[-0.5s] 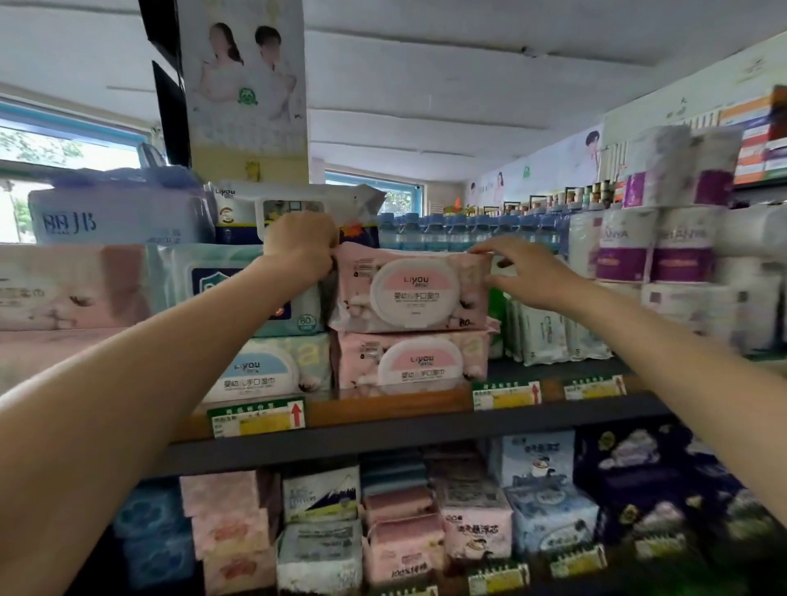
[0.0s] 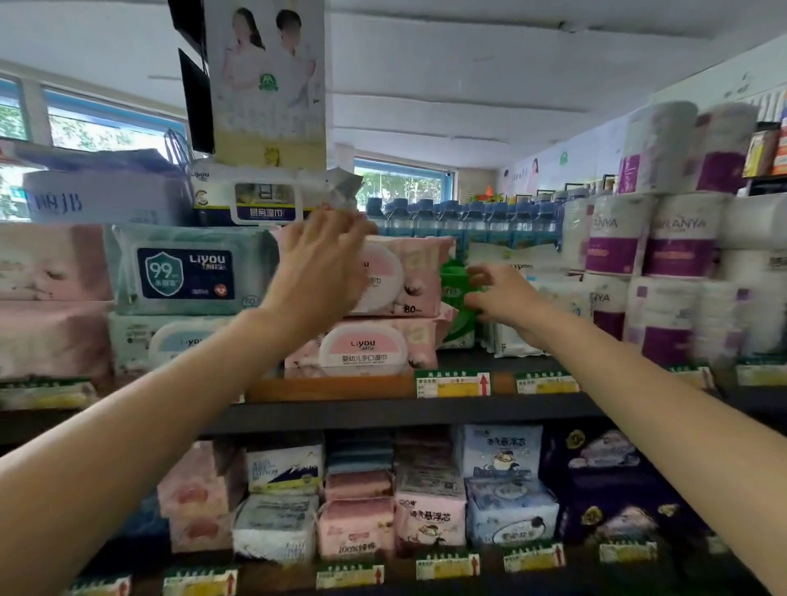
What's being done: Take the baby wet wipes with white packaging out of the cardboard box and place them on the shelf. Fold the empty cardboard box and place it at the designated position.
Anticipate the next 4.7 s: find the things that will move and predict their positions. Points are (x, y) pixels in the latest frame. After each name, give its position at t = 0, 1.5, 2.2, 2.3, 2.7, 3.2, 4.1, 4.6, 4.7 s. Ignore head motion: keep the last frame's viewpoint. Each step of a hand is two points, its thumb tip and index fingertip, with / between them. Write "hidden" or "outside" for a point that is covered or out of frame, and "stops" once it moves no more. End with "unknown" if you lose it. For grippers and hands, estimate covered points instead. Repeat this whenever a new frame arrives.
left hand: (359, 261)/(370, 222) (508, 344)/(497, 335) (558, 328)/(560, 312) (592, 369)/(586, 352) unknown
right hand: (463, 299)/(462, 272) (573, 338)/(555, 335) (600, 305)/(568, 294) (612, 344)/(591, 330) unknown

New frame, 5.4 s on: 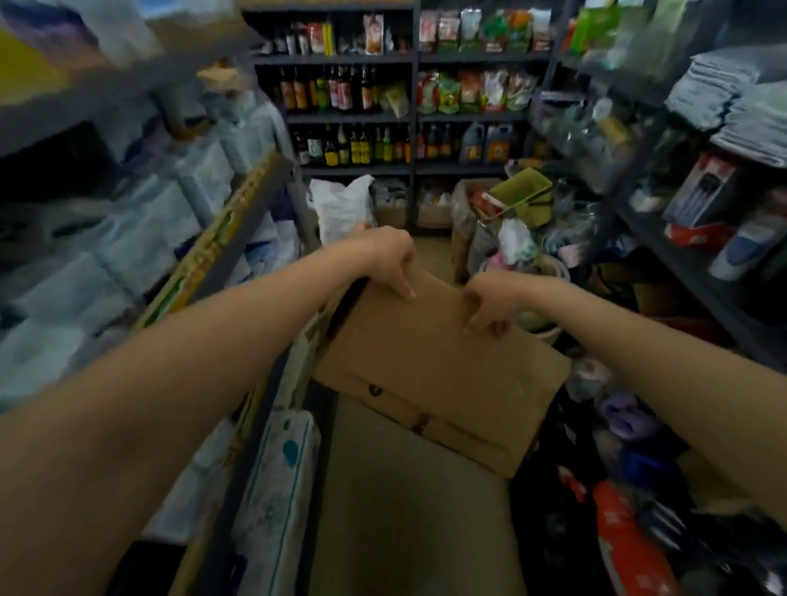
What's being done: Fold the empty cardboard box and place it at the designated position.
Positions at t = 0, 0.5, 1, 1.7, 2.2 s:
brown cardboard box: (440, 369) (437, 157) (422, 84) (480, 107) (479, 137)
left hand: (425, 291)/(409, 269) (426, 155)/(416, 147) (417, 102)/(415, 94) (473, 129)/(477, 130) (466, 152)/(469, 157)
right hand: (465, 330)/(471, 317) (451, 171)/(455, 165) (434, 117)/(441, 111) (494, 138)/(494, 139) (496, 162)/(493, 166)

